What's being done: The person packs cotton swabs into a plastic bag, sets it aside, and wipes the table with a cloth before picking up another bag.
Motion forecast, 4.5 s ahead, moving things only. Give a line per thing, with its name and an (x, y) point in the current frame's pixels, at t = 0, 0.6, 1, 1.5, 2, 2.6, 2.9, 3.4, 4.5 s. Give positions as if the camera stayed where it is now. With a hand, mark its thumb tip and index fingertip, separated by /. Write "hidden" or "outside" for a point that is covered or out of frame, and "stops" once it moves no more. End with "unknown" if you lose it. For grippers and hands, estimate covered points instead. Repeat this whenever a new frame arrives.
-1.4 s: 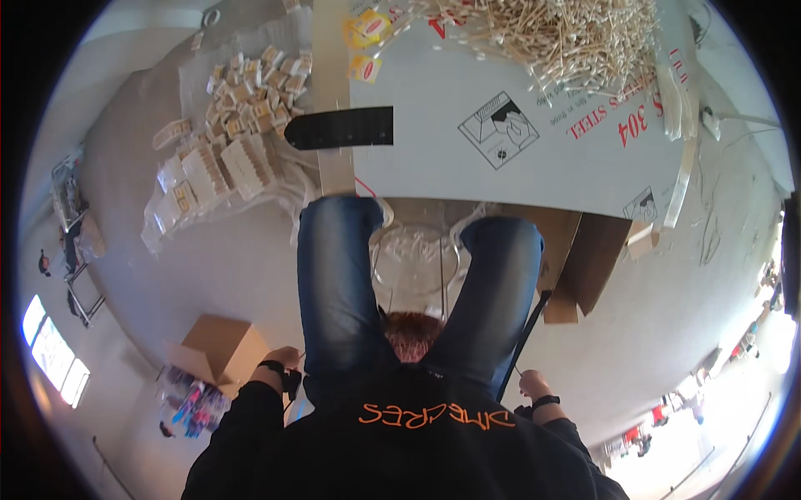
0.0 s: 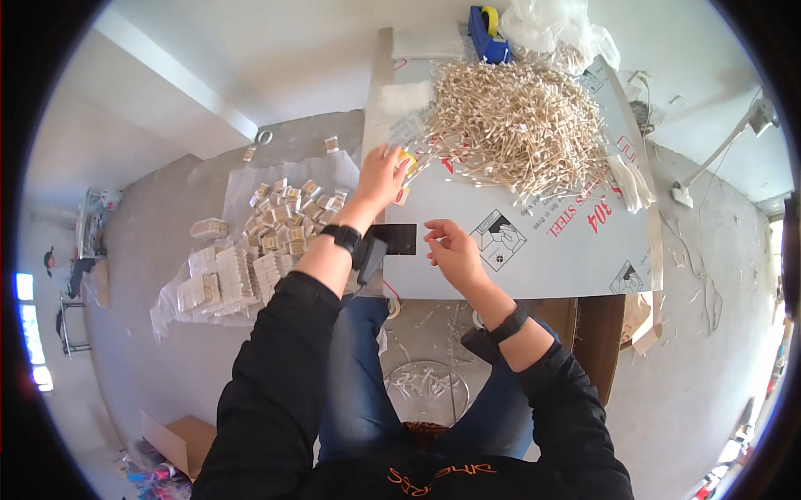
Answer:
small clear plastic bag: hidden (413, 158) (453, 292) outside (461, 462) (462, 237) (450, 240) (453, 226) (438, 219)
left hand: (406, 167)/(402, 149) (405, 160)/(399, 152) (542, 429)/(554, 416) (530, 482)/(517, 496) (481, 451)/(468, 450) (447, 232)/(450, 227) (440, 219)/(443, 229) (445, 220)/(440, 225) (437, 223)/(436, 229)
right hand: (433, 244)/(428, 228) (505, 202)/(504, 187) (581, 134)/(585, 119) (550, 198)/(553, 181) (521, 265)/(523, 254) (490, 216)/(467, 218) (463, 228)/(466, 210) (460, 221)/(459, 214) (450, 230)/(445, 207)

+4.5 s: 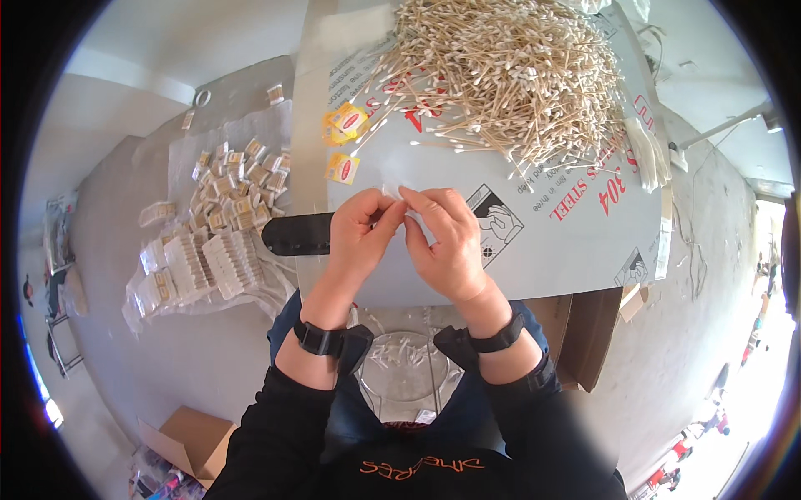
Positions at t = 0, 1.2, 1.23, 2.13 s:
small clear plastic bag: (400, 204) (405, 248) (406, 249) (261, 236)
left hand: (399, 207)/(399, 215) (394, 234)/(404, 192) (391, 233)/(403, 194) (256, 245)/(257, 221)
right hand: (418, 221)/(410, 192) (404, 247)/(391, 226) (403, 247)/(391, 228) (435, 207)/(427, 196)

